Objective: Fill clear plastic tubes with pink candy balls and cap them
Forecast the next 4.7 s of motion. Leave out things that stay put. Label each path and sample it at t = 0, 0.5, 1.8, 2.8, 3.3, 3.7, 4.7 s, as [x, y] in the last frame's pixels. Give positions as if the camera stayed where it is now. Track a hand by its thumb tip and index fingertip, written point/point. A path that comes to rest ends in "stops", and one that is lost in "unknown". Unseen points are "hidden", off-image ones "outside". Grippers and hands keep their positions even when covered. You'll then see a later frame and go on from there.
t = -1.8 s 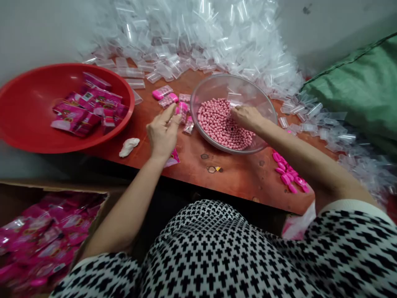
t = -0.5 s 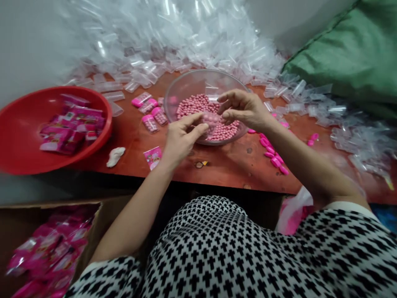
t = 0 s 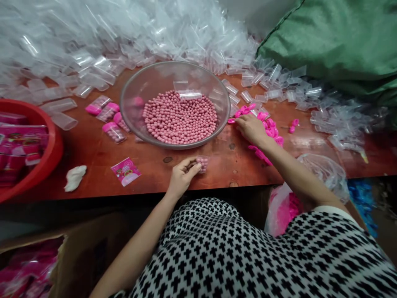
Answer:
clear plastic tube: [201, 164] [199, 163] [202, 168] [207, 176] [209, 176] [197, 172] [94, 115]
pink flip cap: hidden [232, 125] [215, 153] [208, 170] [213, 175] [200, 163] [97, 109]
left hand: [204, 163]/[203, 159] [201, 163]/[200, 157] [205, 170]/[207, 161] [208, 176]/[213, 173] [209, 177]/[213, 177] [198, 168]/[202, 164] [98, 120]/[81, 107]
right hand: [238, 125]/[234, 123] [237, 124]/[229, 123] [216, 164]/[215, 158] [209, 178]/[219, 176] [210, 176]/[194, 166] [199, 185]/[193, 154] [191, 96]/[190, 91]

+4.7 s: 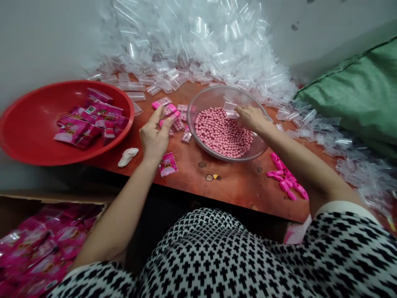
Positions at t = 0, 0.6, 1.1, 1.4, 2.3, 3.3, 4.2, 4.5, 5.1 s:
clear plastic tube: [232, 112] [227, 128] [229, 139] [224, 156] [174, 253] [231, 131] [238, 138] [237, 133] [256, 185]
left hand: [172, 119]/[162, 106] [223, 124]/[225, 121] [229, 133]/[231, 128] [221, 156]/[224, 150] [183, 259]/[173, 248] [211, 141]/[197, 154] [240, 143]/[235, 135] [238, 140]/[234, 130] [254, 188]/[254, 182]
right hand: [237, 117]/[235, 112] [228, 135]/[227, 131] [230, 145]/[228, 142] [234, 161]/[227, 157] [255, 180]/[243, 175] [229, 142]/[230, 134] [236, 139]/[225, 127] [278, 153]/[272, 150] [267, 172]/[266, 170]

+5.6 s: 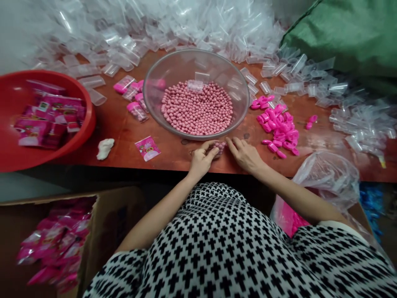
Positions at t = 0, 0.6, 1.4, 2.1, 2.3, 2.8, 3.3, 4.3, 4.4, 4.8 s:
clear plastic tube: [218, 148] [212, 154] [216, 159] [217, 161] [215, 158] [216, 163] [209, 164] hidden hidden hidden
pink flip cap: [244, 147] [232, 163] [219, 155] [222, 158] [218, 153] [222, 159] [214, 161] hidden hidden hidden
clear plastic tube: [195, 85] [195, 85] [195, 85] [195, 85] [195, 85] [195, 85] [195, 85] [204, 92] [204, 99] [211, 98]
left hand: [222, 148]/[220, 143] [215, 154]/[217, 149] [216, 158]/[219, 153] [219, 160]/[224, 157] [214, 156]/[218, 150] [215, 161]/[218, 155] [210, 164]/[215, 159] [171, 135]/[155, 114] stops
right hand: [233, 149]/[225, 141] [233, 165]/[231, 162] [217, 161]/[224, 156] [217, 163]/[229, 160] [217, 164]/[218, 153] [233, 150]/[220, 152] [210, 155]/[208, 158] [198, 91]/[203, 87] [199, 96]/[206, 94] [212, 100]/[215, 103]

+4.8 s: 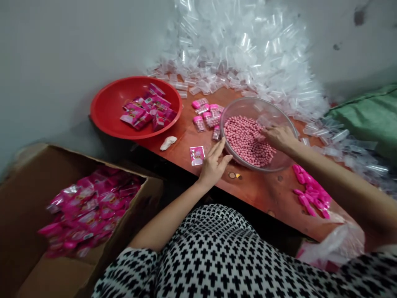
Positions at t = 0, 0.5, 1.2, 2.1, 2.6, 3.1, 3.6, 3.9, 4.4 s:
clear plastic tube: [261, 136] [243, 135] [259, 142] [277, 142] [256, 184] [254, 183] [253, 186] [254, 192] [253, 191]
pink flip cap: hidden hidden hidden [297, 191] [278, 185] [278, 181] [262, 186] [262, 190] [264, 187]
left hand: [231, 155]/[227, 137] [225, 146]/[223, 133] [257, 145]/[260, 138] [279, 147]/[281, 138] [264, 188]/[260, 180] [260, 185]/[259, 180] [257, 190]/[260, 186] [259, 193]/[262, 191] [258, 189]/[257, 182]
right hand: [261, 138]/[262, 140] [238, 143]/[241, 137] [265, 151]/[263, 141] [297, 191]/[296, 191] [292, 185]/[290, 182] [276, 184]/[273, 179] [264, 191]/[260, 187] [263, 195]/[260, 195] [282, 201]/[272, 189]

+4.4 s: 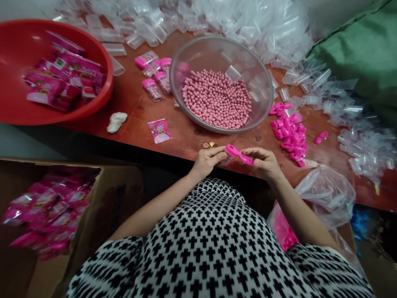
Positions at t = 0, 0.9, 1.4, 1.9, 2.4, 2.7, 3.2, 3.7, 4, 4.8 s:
clear plastic tube: [226, 158] [190, 137] [169, 112] [170, 114] stops
pink flip cap: [233, 151] [192, 129] [172, 102] [193, 131] [181, 122] stops
clear plastic tube: [233, 73] [233, 73] [231, 68] [205, 100] [206, 87] [207, 87] [221, 102] [227, 108] [247, 157] [235, 159]
pink flip cap: [270, 170] [270, 170] [270, 170] [270, 170] [270, 170] [270, 170] [270, 170] [270, 170] [265, 170] [242, 157]
left hand: [229, 154]/[230, 148] [185, 133]/[188, 126] [164, 104]/[162, 92] [188, 122]/[187, 115] [165, 100]/[166, 90] [208, 94]/[210, 84] [225, 105]/[227, 99] [233, 112]/[234, 102] [246, 160]/[250, 154] [238, 160]/[239, 157]
right hand: [252, 162]/[244, 152] [218, 115]/[215, 116] [236, 78]/[238, 83] [208, 103]/[208, 102] [207, 99]/[210, 91] [208, 103]/[214, 97] [225, 102]/[219, 98] [265, 142]/[261, 136] [265, 172]/[262, 168] [242, 162]/[245, 162]

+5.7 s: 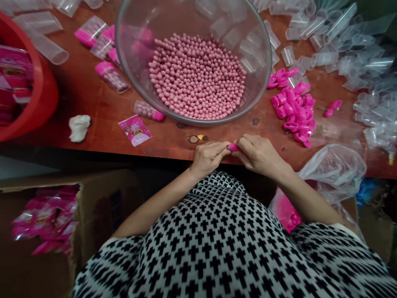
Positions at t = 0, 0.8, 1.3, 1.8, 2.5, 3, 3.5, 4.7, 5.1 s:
clear plastic tube: hidden hidden hidden [271, 61] [181, 93] [185, 61] [206, 81] [226, 142] [229, 144]
right hand: [234, 150]/[238, 154] [234, 154]/[227, 153] [266, 112]/[255, 124] [262, 70]/[267, 68] [196, 104]/[182, 97] [190, 83]/[190, 47] [279, 78]/[275, 68] [252, 147]/[249, 141] [250, 139]/[249, 135]

